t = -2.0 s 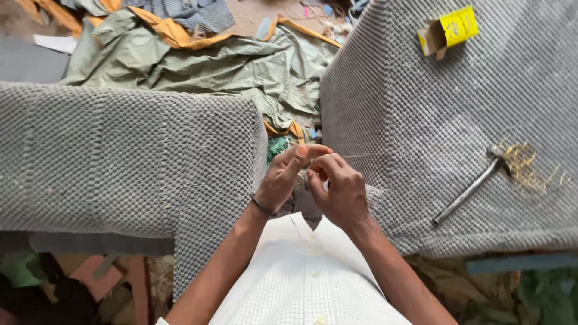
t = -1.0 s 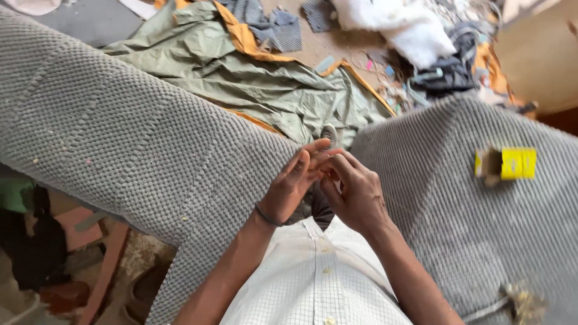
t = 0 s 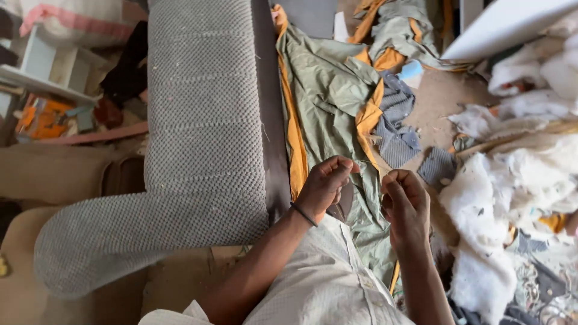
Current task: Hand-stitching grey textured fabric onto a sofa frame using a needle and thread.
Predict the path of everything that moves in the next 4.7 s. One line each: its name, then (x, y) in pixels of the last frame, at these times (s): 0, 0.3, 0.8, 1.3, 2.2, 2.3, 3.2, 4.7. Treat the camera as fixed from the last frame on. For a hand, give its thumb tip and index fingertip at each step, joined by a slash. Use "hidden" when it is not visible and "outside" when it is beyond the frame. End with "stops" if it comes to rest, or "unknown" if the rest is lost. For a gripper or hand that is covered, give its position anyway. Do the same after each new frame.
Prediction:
thin yellowish thread: (368, 172) (373, 133) (325, 7) outside outside outside outside outside
left hand: (351, 161)/(356, 166) (348, 120)/(352, 124) outside outside outside outside outside outside
right hand: (385, 177)/(382, 185) (397, 120)/(395, 123) outside/(322, 13) outside outside outside outside outside

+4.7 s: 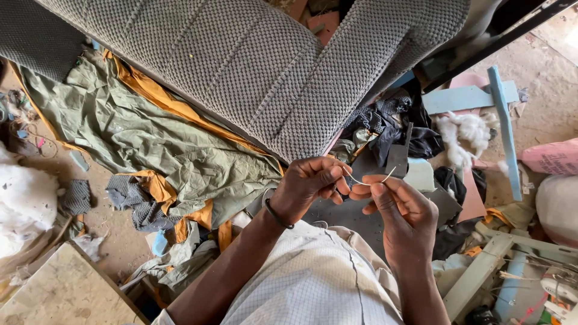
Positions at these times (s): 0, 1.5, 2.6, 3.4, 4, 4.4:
curved metal needle: (370, 183) (353, 177) (472, 187) (336, 194) (344, 199) (392, 199)
thin yellowish thread: (343, 172) (332, 174) (368, 202) (331, 209) (336, 210) (345, 180)
left hand: (339, 170)/(346, 182) (329, 162)/(333, 170) (287, 179)/(284, 186) (341, 186)/(330, 203) (335, 186)/(321, 204) (297, 154)/(302, 166)
right hand: (378, 185)/(365, 180) (357, 176)/(346, 175) (479, 193)/(468, 183) (338, 201)/(333, 204) (351, 205)/(344, 204) (404, 207)/(409, 202)

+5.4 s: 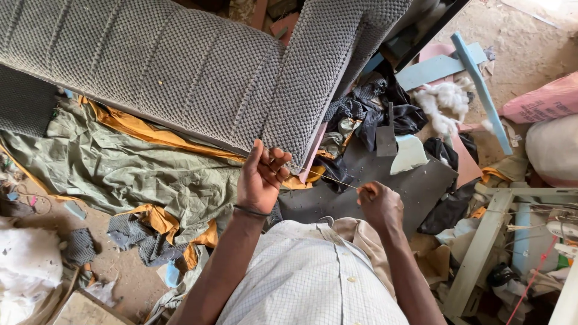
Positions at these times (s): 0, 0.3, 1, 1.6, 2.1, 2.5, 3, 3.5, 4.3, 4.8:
curved metal needle: (358, 189) (331, 180) (318, 189) (323, 188) (329, 197) (330, 195) (335, 197) (333, 196) (346, 181) (333, 182)
thin yellowish thread: (325, 177) (317, 178) (316, 189) (320, 186) (326, 195) (324, 199) (321, 198) (317, 198) (320, 191) (313, 185)
left hand: (257, 142)/(266, 159) (288, 149)/(295, 168) (320, 176)/(312, 189) (320, 172)/(321, 198) (331, 180)/(327, 207) (329, 199)/(321, 204) (320, 203)/(318, 202) (313, 200)/(313, 199) (309, 189)/(310, 193) (308, 189)/(308, 189)
right hand: (360, 193)/(358, 191) (331, 189)/(332, 174) (318, 195)/(314, 196) (316, 188)/(313, 184) (315, 201)/(320, 195) (326, 194)/(324, 197) (325, 196)/(323, 194) (322, 197)/(321, 194) (331, 185)/(332, 172) (322, 186)/(321, 181)

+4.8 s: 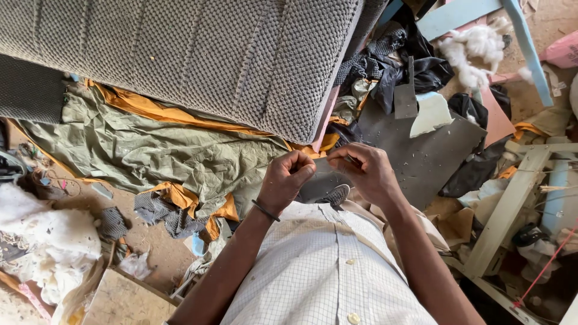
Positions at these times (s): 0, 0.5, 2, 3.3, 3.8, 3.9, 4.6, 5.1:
curved metal needle: (341, 158) (342, 150) (328, 161) (331, 145) (327, 156) (326, 156) (331, 158) (328, 153)
left hand: (315, 166)/(315, 167) (319, 164)/(321, 164) (332, 167)/(329, 165) (320, 151)/(320, 156) (322, 151)/(323, 150) (324, 151)/(324, 149) (328, 154)/(329, 156) (322, 154)/(325, 159)
right hand: (329, 163)/(329, 158) (340, 147)/(336, 143) (326, 160)/(324, 164) (327, 156)/(323, 153) (330, 173)/(324, 166) (329, 170)/(323, 168) (334, 158)/(335, 161) (331, 154)/(329, 156)

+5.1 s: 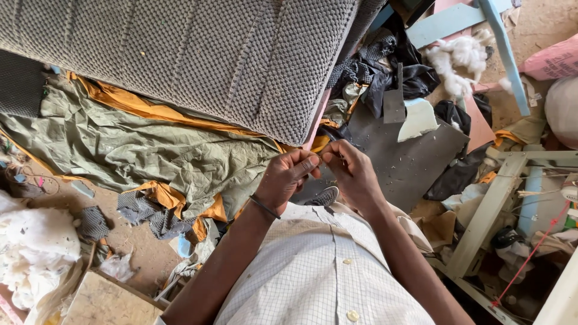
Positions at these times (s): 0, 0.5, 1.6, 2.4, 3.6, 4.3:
curved metal needle: (322, 155) (320, 155) (321, 150) (323, 147) (356, 118) hidden
thin yellowish thread: (319, 157) (316, 156) (309, 159) (312, 154) (335, 150) hidden
left hand: (317, 156)/(319, 161) (315, 154)/(314, 157) (308, 156)/(308, 160) (310, 152)/(311, 158) (302, 147)/(293, 147) (270, 78)/(266, 112)
right hand: (326, 156)/(323, 158) (319, 158)/(318, 162) (312, 162)/(311, 160) (319, 158)/(314, 153) (350, 114)/(346, 120) outside/(370, 2)

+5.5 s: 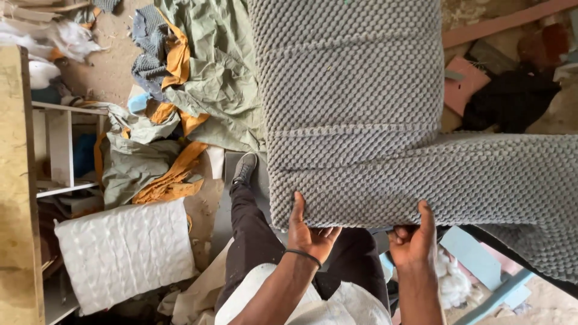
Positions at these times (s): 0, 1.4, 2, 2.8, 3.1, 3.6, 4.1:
curved metal needle: hidden (367, 263) (468, 262) (456, 282) (378, 240) (397, 211) hidden
thin yellowish thread: hidden hidden hidden hidden hidden (350, 252) (337, 287)
left hand: (295, 190)/(317, 204) (275, 201)/(277, 195) (383, 213)/(387, 209) (378, 223)/(393, 208) (381, 208)/(386, 207) (416, 202)/(462, 199) (412, 203)/(460, 200)
right hand: (428, 197)/(413, 215) (372, 269)/(372, 254) (473, 262)/(468, 258) (455, 280)/(446, 274) (379, 239)/(375, 237) (398, 214)/(388, 209) (397, 217)/(388, 212)

